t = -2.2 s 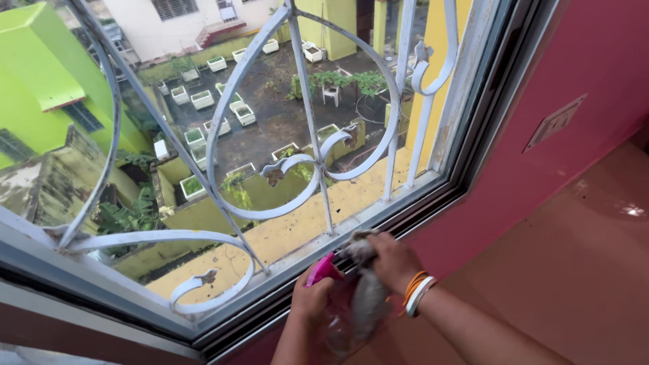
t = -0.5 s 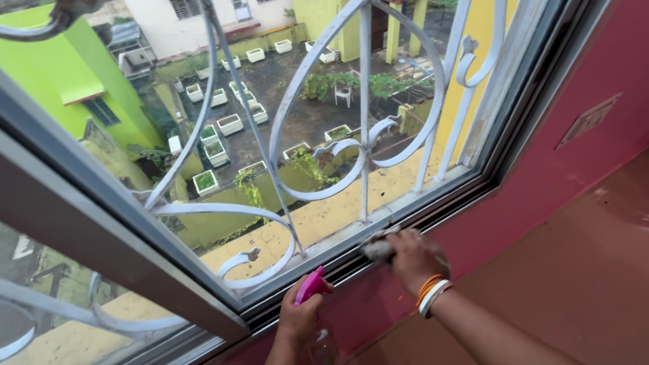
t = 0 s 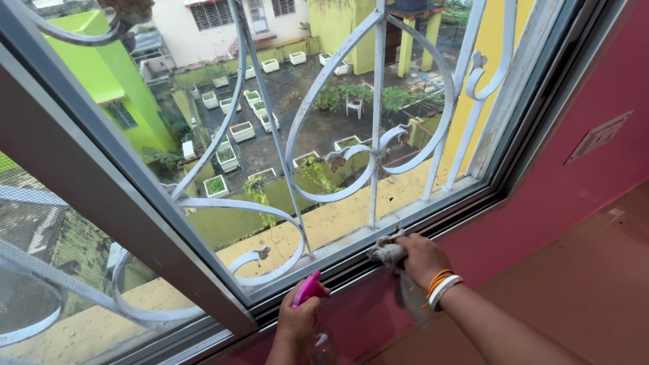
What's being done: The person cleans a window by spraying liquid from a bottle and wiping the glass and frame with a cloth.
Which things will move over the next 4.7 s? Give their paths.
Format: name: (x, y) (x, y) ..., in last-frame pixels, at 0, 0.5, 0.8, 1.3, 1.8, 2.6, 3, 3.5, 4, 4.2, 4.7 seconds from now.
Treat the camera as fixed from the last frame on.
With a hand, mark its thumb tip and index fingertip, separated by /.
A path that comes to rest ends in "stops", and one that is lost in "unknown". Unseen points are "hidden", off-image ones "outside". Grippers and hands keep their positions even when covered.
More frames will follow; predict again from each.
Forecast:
clear spray bottle with pink trigger: (315, 321) (313, 320) (310, 324) (307, 320) (305, 304) (290, 332) (284, 353) (270, 356) (243, 358) (227, 355) (196, 361)
grey cleaning cloth: (398, 264) (350, 296) (375, 260) (373, 283) (331, 294) (324, 302) (335, 296) (343, 288) (265, 326) (240, 325) (175, 324)
left hand: (316, 302)/(321, 284) (313, 303)/(317, 284) (312, 304)/(319, 290) (310, 303)/(316, 289) (309, 300)/(311, 278) (294, 326)/(301, 310) (290, 345)/(295, 329) (273, 345)/(275, 319) (255, 345)/(254, 323) (242, 336)/(239, 314) (202, 327)/(196, 301)
right hand: (405, 255)/(395, 246) (364, 277)/(354, 263) (390, 258)/(382, 248) (377, 271)/(371, 254) (344, 291)/(336, 271) (337, 295)/(331, 277) (342, 292)/(340, 275) (349, 289)/(350, 272) (274, 327)/(264, 307) (254, 334)/(241, 301) (189, 331)/(175, 300)

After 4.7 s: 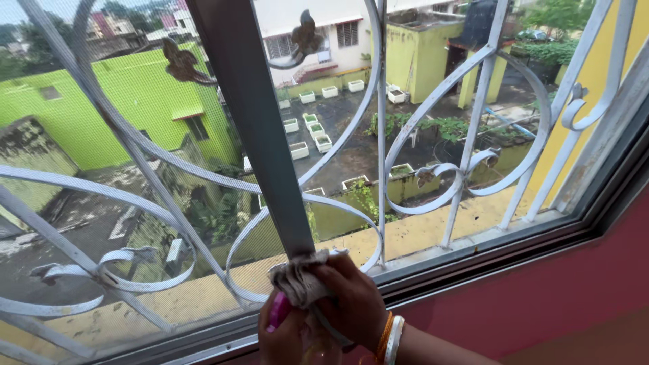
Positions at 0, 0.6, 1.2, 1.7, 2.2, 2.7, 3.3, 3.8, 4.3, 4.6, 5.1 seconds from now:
clear spray bottle with pink trigger: (296, 333) (276, 296) (252, 278) (207, 224) (215, 205) (201, 181) (244, 158) (241, 162) (246, 164) (240, 167) (248, 171)
grey cleaning cloth: (306, 286) (289, 226) (293, 188) (282, 164) (277, 168) (242, 92) (296, 81) (291, 72) (309, 58) (313, 55) (320, 84)
left hand: (303, 304)/(298, 282) (274, 265)/(269, 246) (251, 245)/(256, 218) (198, 176)/(197, 129) (205, 158)/(206, 128) (188, 123)/(195, 83) (237, 95)/(241, 69) (247, 107)/(253, 75) (240, 108)/(253, 62) (241, 113)/(253, 70) (248, 116)/(261, 80)
right hand: (315, 295)/(309, 266) (285, 228)/(282, 192) (299, 155)/(279, 107) (282, 114)/(241, 72) (275, 127)/(235, 77) (247, 14)/outside (292, 16)/outside (307, 22)/outside (323, 6)/outside (319, 14)/outside (321, 26)/outside

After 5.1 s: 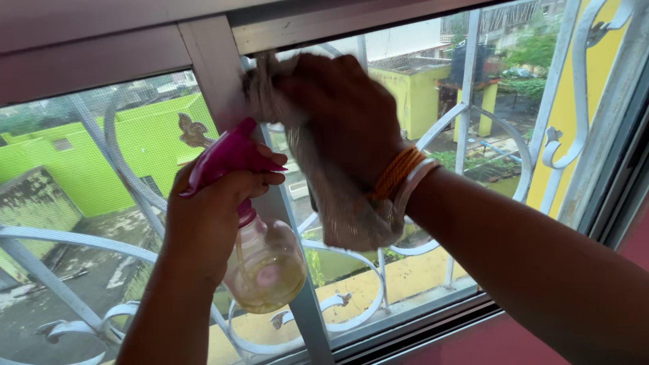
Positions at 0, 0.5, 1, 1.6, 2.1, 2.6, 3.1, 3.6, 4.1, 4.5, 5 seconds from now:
clear spray bottle with pink trigger: (253, 229) (256, 227) (256, 228) (253, 226) (250, 227) (253, 229) (257, 229) (253, 230) (253, 243) (256, 252) (260, 256)
grey cleaning cloth: (314, 152) (350, 195) (355, 200) (371, 178) (345, 170) (329, 135) (330, 122) (327, 132) (327, 170) (319, 139) (321, 105)
left hand: (253, 182)/(264, 151) (251, 184)/(261, 147) (249, 183)/(266, 154) (250, 181)/(267, 156) (249, 182)/(265, 159) (254, 179)/(266, 154) (254, 183)/(259, 147) (251, 189)/(263, 164) (251, 202)/(262, 174) (252, 211)/(262, 182) (257, 216)/(265, 192)
right hand: (314, 106)/(285, 80) (317, 180)/(304, 153) (333, 211)/(368, 160) (354, 200)/(334, 188) (348, 170)/(331, 150) (298, 191)/(311, 120) (305, 155)/(309, 100) (290, 173)/(297, 126) (296, 188)/(299, 154) (293, 155)/(304, 115) (289, 130)/(307, 82)

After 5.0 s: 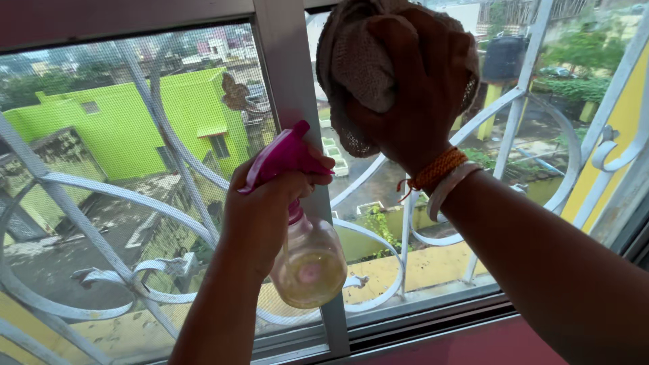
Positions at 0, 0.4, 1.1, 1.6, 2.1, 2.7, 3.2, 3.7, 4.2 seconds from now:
clear spray bottle with pink trigger: (299, 223) (297, 228) (299, 230) (286, 232) (299, 231) (350, 210) (363, 214) (343, 263) (268, 264)
grey cleaning cloth: (380, 71) (380, 192) (376, 204) (382, 128) (418, 198) (424, 284) (552, 255) outside (625, 237)
sliding mesh window screen: (150, 198) (150, 198) (150, 198) (150, 198) (189, 194) (229, 188) (307, 173) (389, 160) (457, 174)
left hand: (300, 182)/(309, 160) (299, 190)/(312, 158) (299, 193)/(314, 164) (275, 196)/(261, 141) (294, 194)/(296, 161) (365, 165)/(384, 149) (373, 174)/(390, 157) (353, 226)/(365, 186) (261, 229)/(261, 201)
right hand: (340, 97)/(371, 43) (352, 202)/(354, 180) (346, 214)/(352, 189) (345, 160)/(364, 116) (401, 218)/(428, 176) (390, 310)/(383, 262) (516, 271)/(525, 225) (628, 241)/(642, 196) (585, 241)/(618, 217)

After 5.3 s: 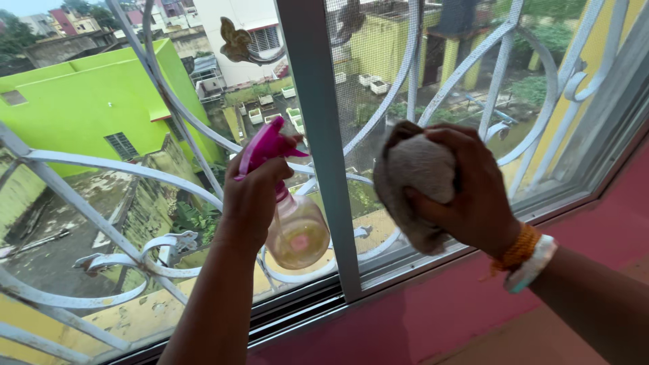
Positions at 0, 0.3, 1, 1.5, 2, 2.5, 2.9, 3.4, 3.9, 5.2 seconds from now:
clear spray bottle with pink trigger: (287, 203) (274, 211) (188, 258) (121, 240) (111, 236) (104, 236) (99, 235) (110, 233) (112, 235) (103, 236)
grey cleaning cloth: (418, 182) (359, 112) (176, 74) (228, 213) (193, 104) (187, 128) (217, 190) (180, 96) (230, 191) (210, 162)
left hand: (282, 168)/(292, 144) (275, 178)/(285, 159) (199, 213)/(214, 199) (115, 203)/(130, 170) (105, 196)/(127, 172) (96, 194)/(119, 174) (97, 198)/(118, 177) (102, 194)/(127, 174) (104, 198)/(127, 178) (100, 198)/(124, 174)
right hand: (409, 192)/(430, 135) (345, 138)/(384, 68) (167, 102)/(184, 7) (231, 223)/(222, 181) (202, 127)/(169, 62) (192, 139)/(184, 89) (218, 199)/(221, 160) (185, 109)/(174, 48) (232, 198)/(228, 163) (197, 166)/(224, 123)

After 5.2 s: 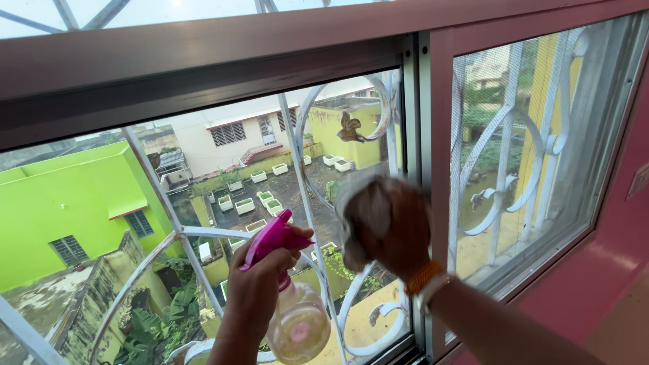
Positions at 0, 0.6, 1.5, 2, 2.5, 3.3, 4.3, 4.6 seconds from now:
clear spray bottle with pink trigger: (290, 292) (290, 291) (291, 292) (291, 300) (290, 292) (266, 248) (227, 211) (212, 198)
grey cleaning cloth: (370, 215) (361, 124) (362, 130) (354, 117) (354, 146) (363, 134) (366, 85) (377, 86)
left hand: (286, 255)/(302, 232) (288, 258)/(303, 235) (290, 258)/(304, 235) (290, 267)/(304, 244) (286, 257)/(300, 235) (265, 207)/(274, 178) (234, 153)/(247, 127) (213, 146)/(224, 99)
right hand: (355, 220)/(385, 182) (344, 125)/(384, 89) (347, 135)/(381, 93) (346, 119)/(379, 72) (342, 154)/(366, 106) (349, 135)/(383, 93) (355, 87)/(402, 34) (374, 80)/(419, 36)

